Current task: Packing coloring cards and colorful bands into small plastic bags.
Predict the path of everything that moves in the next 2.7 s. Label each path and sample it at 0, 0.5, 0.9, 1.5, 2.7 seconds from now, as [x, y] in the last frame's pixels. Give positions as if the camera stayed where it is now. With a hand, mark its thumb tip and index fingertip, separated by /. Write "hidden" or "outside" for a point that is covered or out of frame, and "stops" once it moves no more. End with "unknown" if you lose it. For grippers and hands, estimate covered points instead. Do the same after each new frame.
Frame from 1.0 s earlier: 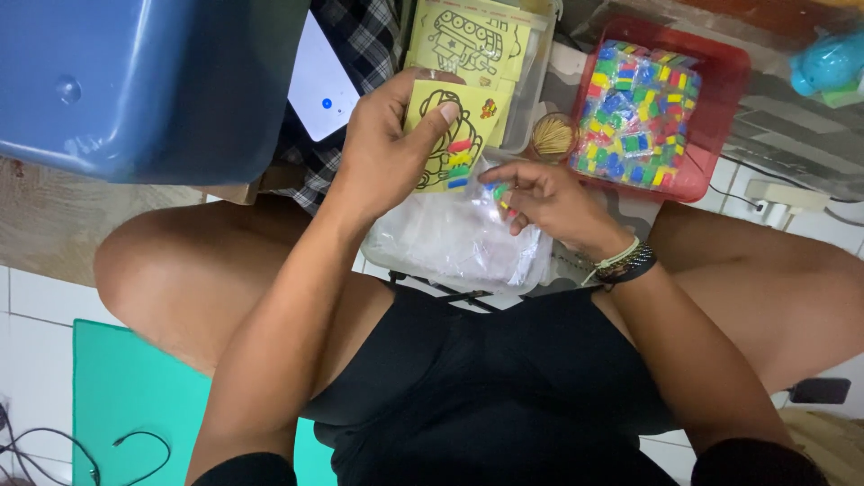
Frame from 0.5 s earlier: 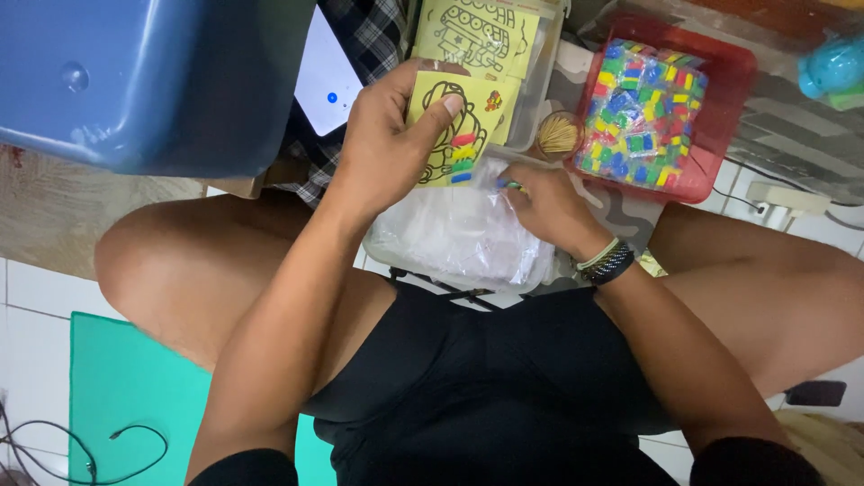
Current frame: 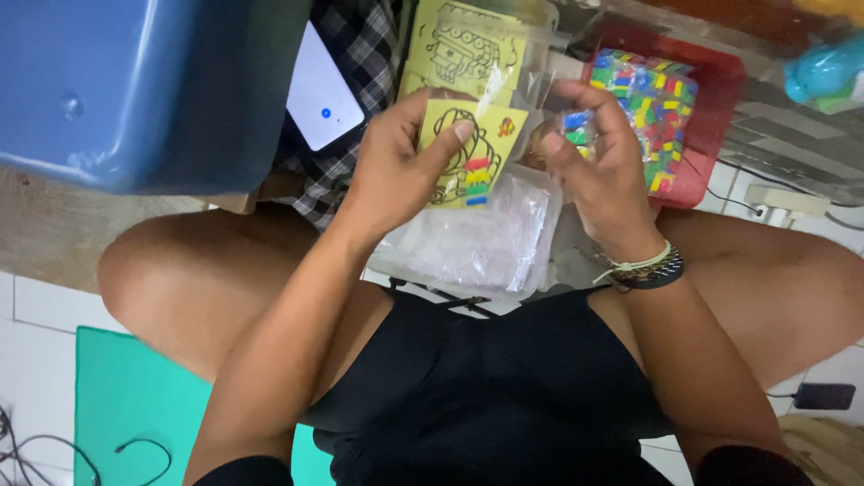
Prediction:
yellow coloring card with bands in clear bag: [466, 151] [479, 156] [495, 153] [484, 159] [551, 109]
small bunch of colorful bands: [578, 132] [574, 141] [583, 137] [579, 146] [646, 118]
left hand: [463, 130]/[469, 112] [477, 132]/[481, 117] [485, 130]/[510, 99] [469, 137]/[479, 118] [481, 194]/[482, 174]
right hand: [548, 142]/[559, 91] [522, 133]/[531, 94] [523, 134]/[535, 99] [525, 138]/[537, 136] [604, 97]/[620, 102]

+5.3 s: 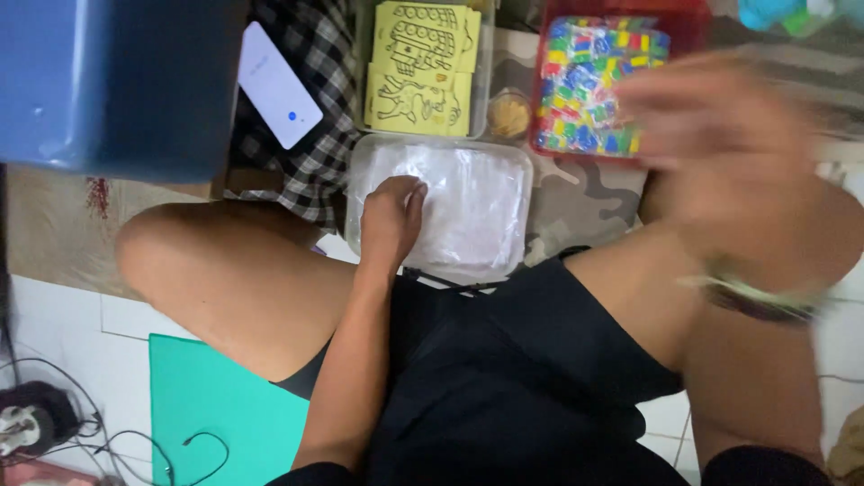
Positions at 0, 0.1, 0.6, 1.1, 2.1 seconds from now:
small bunch of colorful bands: hidden [542, 133] [481, 161] [491, 141] hidden
small empty clear plastic bag: hidden hidden [417, 188] [435, 185] [446, 179]
left hand: [421, 189]/[421, 182] [425, 186]/[427, 179] [365, 168]/[378, 163] [394, 179]/[356, 138] [427, 185]/[435, 173]
right hand: [677, 148]/[660, 91] [497, 166]/[490, 113] [450, 174]/[449, 166] [460, 147]/[459, 146] [462, 145]/[460, 153]

